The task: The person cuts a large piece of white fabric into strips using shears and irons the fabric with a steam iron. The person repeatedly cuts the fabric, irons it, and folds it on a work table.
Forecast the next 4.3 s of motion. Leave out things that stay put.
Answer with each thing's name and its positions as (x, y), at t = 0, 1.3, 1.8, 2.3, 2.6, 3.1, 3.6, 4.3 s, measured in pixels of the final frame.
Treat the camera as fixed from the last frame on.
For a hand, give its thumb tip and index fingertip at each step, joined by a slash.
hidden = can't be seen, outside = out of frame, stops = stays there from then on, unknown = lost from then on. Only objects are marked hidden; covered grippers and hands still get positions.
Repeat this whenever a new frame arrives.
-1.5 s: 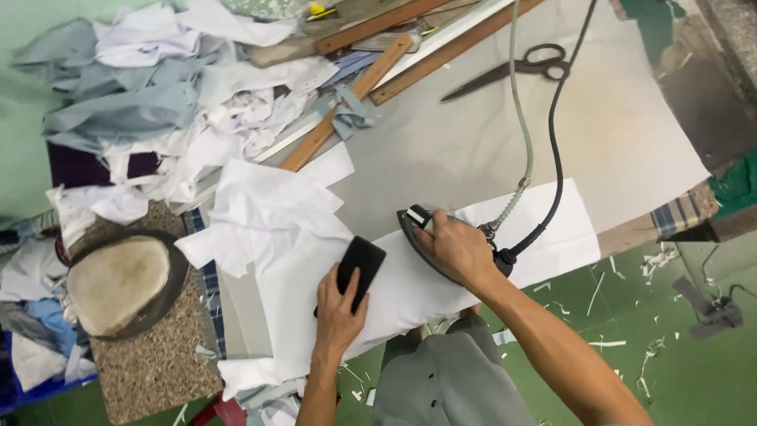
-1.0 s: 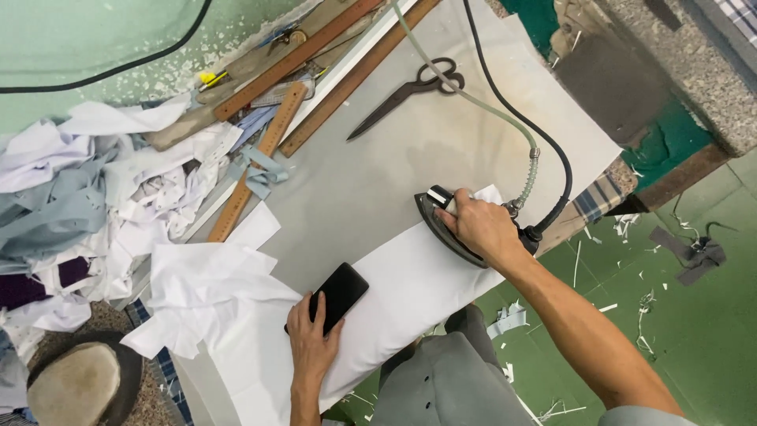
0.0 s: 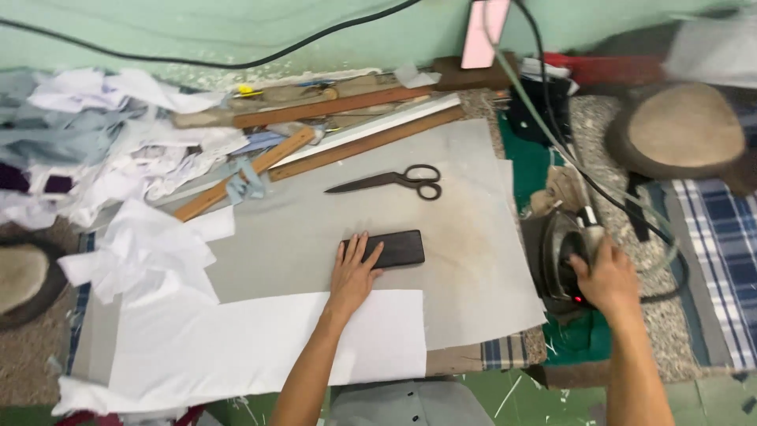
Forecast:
black rectangular block: (384, 250) (329, 222) stops
large dark shears: (393, 179) (393, 179) (393, 179) (393, 179) (393, 179) (393, 179) (393, 179) (447, 219)
white collar interfacing strip: hidden (290, 295) (290, 312) (290, 339) (293, 378) (315, 314) stops
left hand: (379, 270)/(381, 245) (257, 330)/(265, 308) (200, 363)/(250, 309) (254, 359)/(254, 365) (255, 373)/(256, 364) (222, 329)/(227, 325) (238, 361)/(216, 352) (352, 317)/(317, 312)
right hand: (574, 258)/(606, 237) (319, 370)/(346, 310) (329, 350)/(295, 342) (318, 351)/(298, 347) (321, 391)/(308, 382) (391, 323)/(400, 302) (434, 216)/(427, 201) (471, 252)/(470, 236)

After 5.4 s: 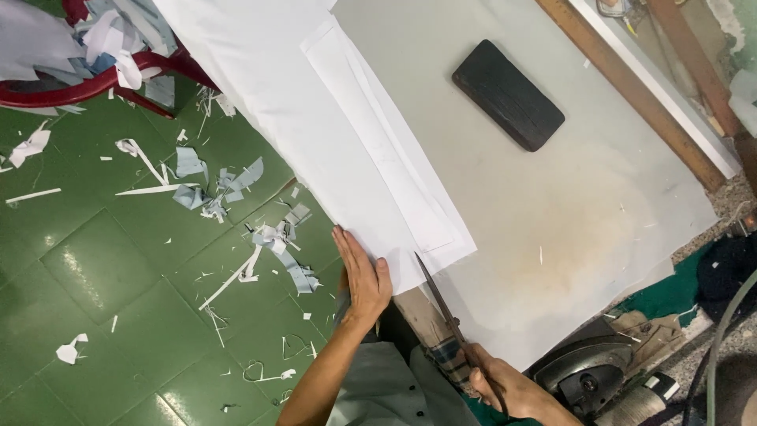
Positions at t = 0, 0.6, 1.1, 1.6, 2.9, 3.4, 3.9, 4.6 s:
large dark shears: (453, 323) (421, 269) (402, 243) (375, 190) (300, 88) (311, 108) (445, 219) (242, 111)
large white fabric piece: (302, 106) (302, 106) (302, 106) (302, 106) (302, 106) (302, 106) (275, 21) outside
left hand: (379, 259)/(345, 233) (380, 259)/(346, 231) (360, 232)/(353, 216) (361, 220)/(352, 213) (350, 200)/(337, 206) (355, 211)/(347, 196) (328, 185)/(327, 183) (246, 10)/outside
right hand: (468, 365)/(451, 351) (441, 318)/(431, 315) (427, 293)/(418, 292) (406, 248)/(405, 257) (347, 154)/(355, 170) (338, 153)/(363, 187) (451, 270)/(430, 270) (217, 170)/(219, 186)

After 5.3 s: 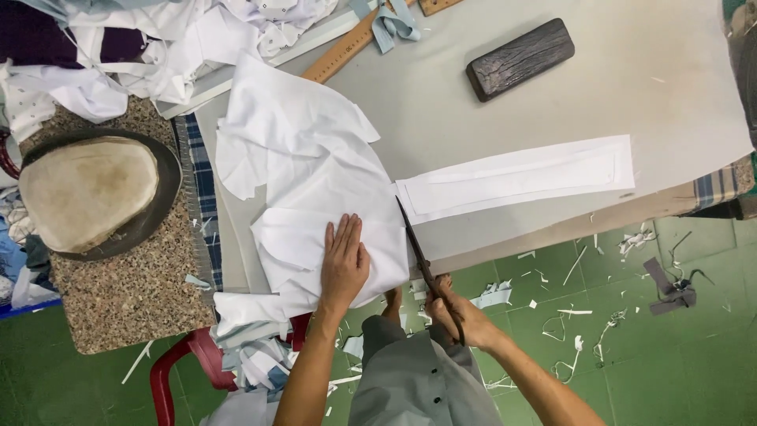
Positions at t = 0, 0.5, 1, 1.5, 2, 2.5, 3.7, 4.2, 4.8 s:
large dark shears: (423, 265) (425, 262) (476, 280) (484, 271) (539, 277) (626, 267) (664, 253) (638, 227) (645, 205)
large white fabric piece: (310, 189) (310, 189) (306, 189) (310, 207) outside outside stops
left hand: (359, 243)/(359, 220) (377, 245)/(346, 207) (333, 223)/(339, 220) (352, 273)/(342, 250) (121, 15)/outside (494, 233)/(468, 198) (507, 225)/(480, 198) stops
right hand: (430, 301)/(430, 313) (436, 290)/(428, 311) (496, 316)/(477, 330) (505, 306)/(477, 314) (559, 312)/(522, 316) (648, 302)/(607, 302) (713, 287)/(645, 294) (656, 261)/(620, 267) (663, 235)/(630, 245)

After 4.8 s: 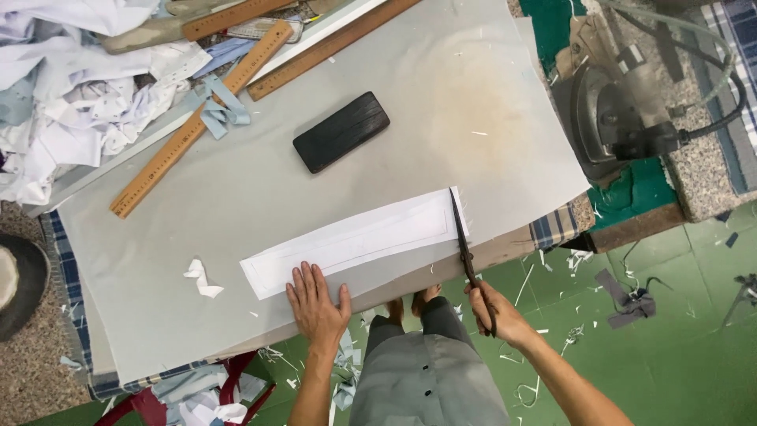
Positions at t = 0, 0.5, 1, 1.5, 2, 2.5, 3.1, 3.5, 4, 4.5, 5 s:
large dark shears: (466, 257) (532, 235) (509, 178) (502, 169) (374, 207) (348, 216) (476, 161) (523, 155) (499, 168) (481, 176) (459, 188)
left hand: (343, 286)/(313, 264) (378, 274)/(348, 259) (474, 222)/(437, 216) (406, 234)/(369, 237) (319, 248)/(289, 253) (321, 249)/(288, 255) (412, 240)/(375, 245) (470, 219)/(430, 229) stops
right hand: (472, 290)/(462, 295) (570, 252)/(556, 255) (551, 185)/(552, 190) (541, 177)/(539, 176) (412, 213)/(421, 197) (373, 224)/(393, 204) (515, 165)/(510, 173) (565, 147)/(567, 160) (540, 164)/(536, 170) (521, 176)/(511, 174) (495, 192)/(490, 186)

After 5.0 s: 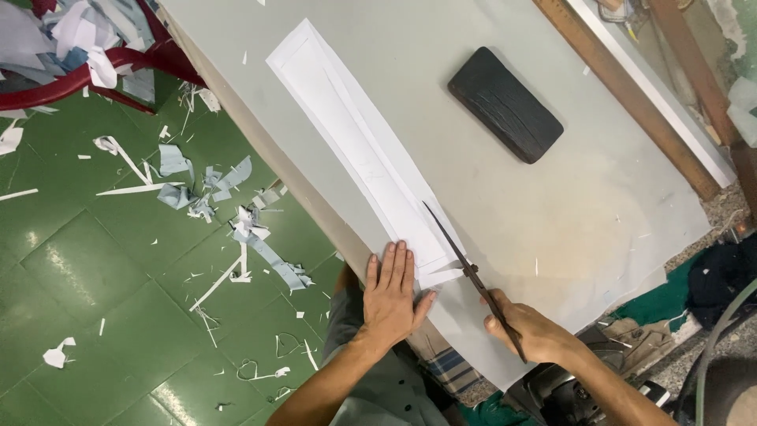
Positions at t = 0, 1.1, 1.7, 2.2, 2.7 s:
large dark shears: (470, 271) (421, 211) (397, 169) (382, 147) (360, 114)
left hand: (437, 292)/(411, 250) (361, 166)/(326, 122) (357, 159)/(325, 118) stops
right hand: (484, 316)/(477, 301) (429, 250)/(429, 255) (399, 206)/(408, 217) (385, 174)/(396, 197) (359, 145)/(374, 168)

